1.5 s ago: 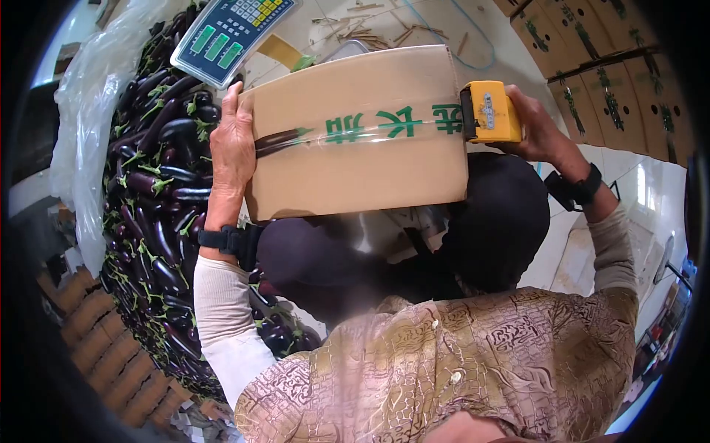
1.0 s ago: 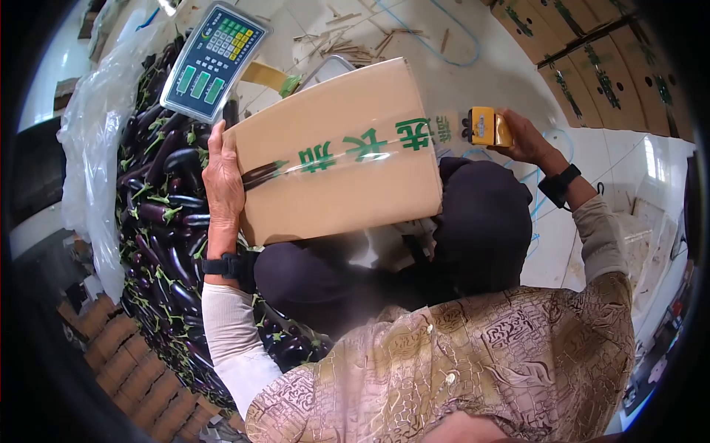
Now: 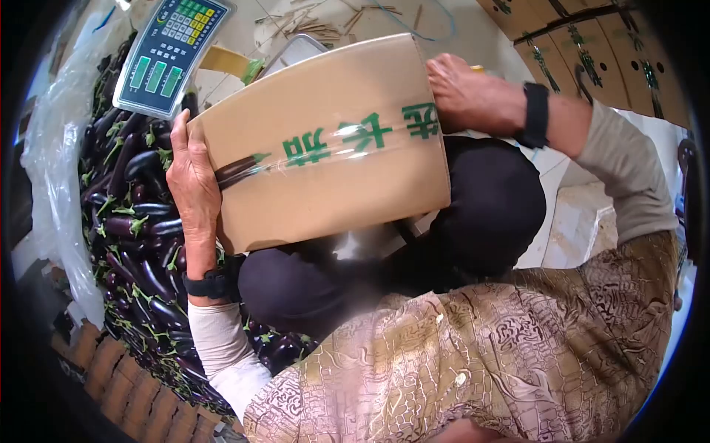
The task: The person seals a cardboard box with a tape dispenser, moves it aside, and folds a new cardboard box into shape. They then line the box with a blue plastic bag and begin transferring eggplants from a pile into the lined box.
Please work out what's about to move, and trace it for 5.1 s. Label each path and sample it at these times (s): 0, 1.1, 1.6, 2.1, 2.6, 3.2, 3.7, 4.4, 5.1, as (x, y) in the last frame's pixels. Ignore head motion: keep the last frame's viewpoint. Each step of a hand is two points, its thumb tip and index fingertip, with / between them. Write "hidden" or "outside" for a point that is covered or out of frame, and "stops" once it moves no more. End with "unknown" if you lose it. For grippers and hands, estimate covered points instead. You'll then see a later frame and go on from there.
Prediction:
cardboard box with green print: (325, 146) (314, 145) (314, 142) (315, 137) (327, 133) (302, 91) (293, 170) (314, 151) (320, 135)
yellow tape dispenser: (475, 73) (458, 105) (459, 95) stops
left hand: (198, 134)/(187, 112) (191, 125)/(186, 111) (189, 129)/(185, 112) (180, 133)/(177, 114) (211, 171)/(234, 165) (138, 169)/(169, 144) (243, 181)/(226, 158) (232, 174)/(224, 169) (286, 165)/(279, 167)
right hand: (431, 109)/(436, 101) (452, 101)/(447, 88) (427, 34)/(407, 11) (383, 53)/(369, 41) (388, 37)/(362, 40) outside (347, 286)/(341, 289) (383, 87)/(381, 94) (355, 113)/(353, 99)

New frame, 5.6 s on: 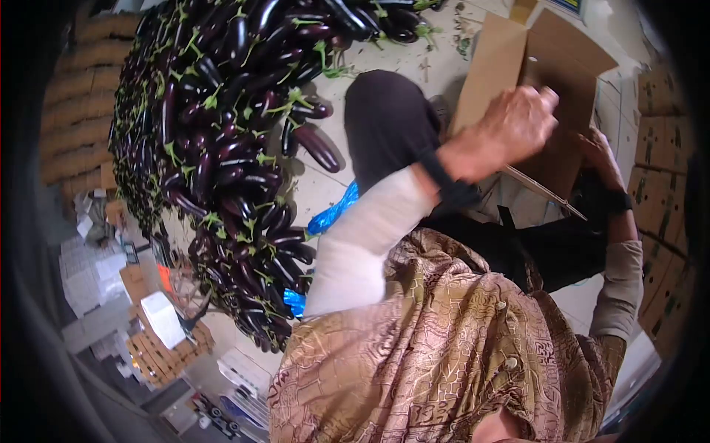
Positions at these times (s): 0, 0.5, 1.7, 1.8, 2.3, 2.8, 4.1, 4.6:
cardboard box with green print: (538, 109) (539, 132) (555, 129) stops
blue plastic bag: (336, 208) (355, 197) (414, 37) (640, 106) (598, 205) (584, 181) (607, 128) (626, 109)
left hand: (545, 117)/(543, 100) (320, 215)/(317, 208) outside unknown
right hand: (577, 132)/(574, 130) (579, 143)/(576, 145) (490, 152)/(487, 63) (472, 161)/(462, 79) (623, 321)/(612, 295) (644, 179)/(634, 161) (609, 126)/(603, 113) (632, 147)/(624, 137)

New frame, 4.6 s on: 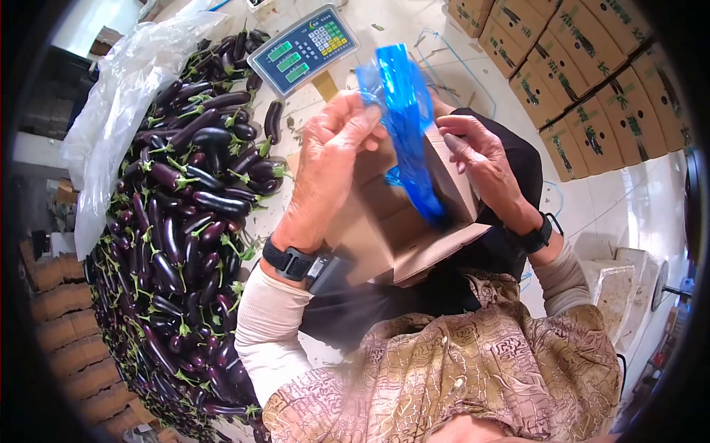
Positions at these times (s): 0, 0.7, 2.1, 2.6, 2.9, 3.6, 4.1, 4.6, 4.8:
blue plastic bag: (406, 127) (432, 158) (465, 257) (496, 263) (487, 238) (428, 244) (440, 232) (425, 222) (415, 220)
left hand: (375, 109)/(380, 113) (413, 163)/(419, 157) (321, 361)/(327, 352) (521, 229)/(509, 208) (467, 153)/(474, 152) (239, 124)/(246, 125) (270, 122)/(278, 120) (233, 130)/(239, 124) (226, 138)/(231, 139)
right hand: (450, 133)/(439, 132) (467, 119)/(454, 150) (565, 158)/(559, 156) (575, 156)/(565, 145) (570, 191)/(558, 175) (573, 237)/(570, 228) (605, 197)/(612, 175) (503, 295)/(500, 291) (468, 288)/(461, 282)

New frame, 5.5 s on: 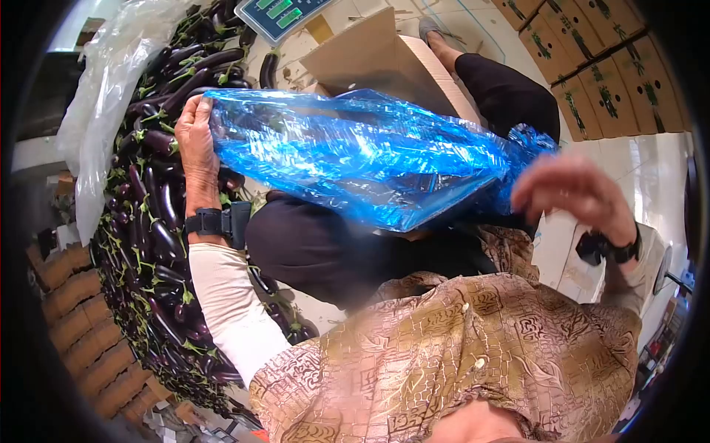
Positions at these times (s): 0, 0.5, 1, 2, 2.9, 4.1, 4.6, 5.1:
blue plastic bag: (372, 155) (358, 150) (363, 115) (401, 139) (417, 142) (429, 132) (416, 147) (406, 154)
left hand: (206, 98)/(214, 96) (186, 110)/(195, 112) (225, 95)/(233, 102) (285, 159)/(284, 157) (353, 171)/(357, 128) (328, 105)/(325, 85) (373, 214)/(382, 193) (381, 262)/(380, 260)
right hand: (528, 202)/(510, 189) (406, 84)/(404, 80) outside/(402, 7) (463, 26)/(468, 28) (514, 130)/(511, 109) (499, 198)/(497, 194) (514, 215)/(515, 209) (476, 232)/(475, 218)

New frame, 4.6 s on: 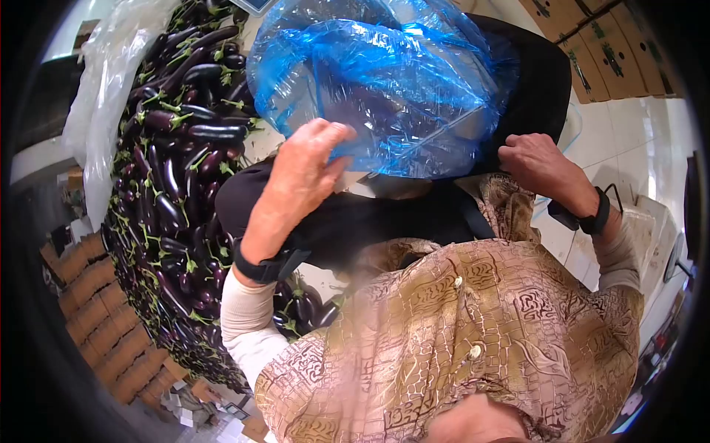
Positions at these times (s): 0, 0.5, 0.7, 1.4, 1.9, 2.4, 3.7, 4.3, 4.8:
cardboard box with green print: (383, 89) (383, 89) (383, 89) (383, 89) (383, 105) (376, 92) (388, 86) stops
blue plastic bag: (383, 86) (378, 98) (381, 105) (375, 93) (368, 94) (369, 81) (413, 34) (398, 43) (354, 54)
left hand: (342, 157)/(349, 134) (351, 207)/(348, 205) (347, 217)/(347, 212) (213, 162)/(221, 150) (295, 155)/(298, 143) (230, 83)/(235, 84) outside outside (273, 97)/(283, 81)
right hand: (509, 166)/(509, 159) (462, 180)/(460, 164) (468, 178)/(460, 169) (477, 60)/(477, 39) (435, 81)/(444, 29) (450, 82)/(455, 40) (521, 141)/(517, 133) (432, 91)/(419, 76) (399, 57)/(401, 53)

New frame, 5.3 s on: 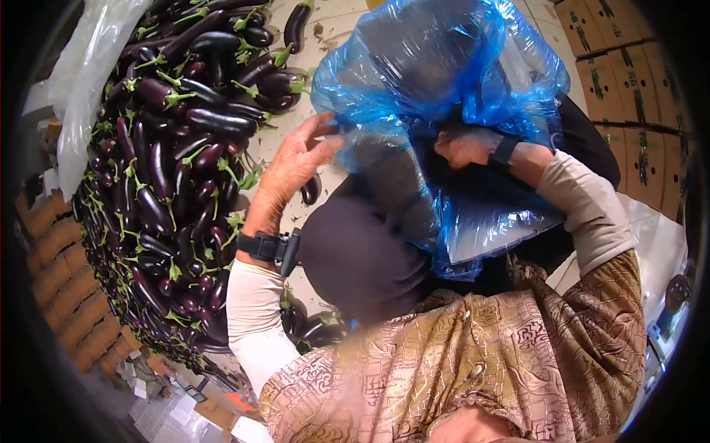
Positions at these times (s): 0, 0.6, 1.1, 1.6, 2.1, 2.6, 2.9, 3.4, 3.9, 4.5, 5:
left hand: (340, 139)/(332, 117) (346, 130)/(337, 112) (356, 133)/(355, 132) (360, 134)/(368, 121) (362, 134)/(364, 121) (364, 133)/(361, 114) (368, 129)/(362, 106) (362, 133)/(360, 127) (364, 133)/(365, 125) (364, 132)/(368, 121) (364, 133)/(362, 126)
right hand: (451, 165)/(441, 152) (429, 93)/(423, 69) (443, 143)/(441, 141) (436, 169)/(426, 161) (448, 88)/(449, 83) (451, 165)/(449, 164) (461, 94)/(460, 93) (451, 79)/(451, 74) (463, 118)/(461, 119) (439, 135)/(439, 133) (434, 98)/(429, 97)

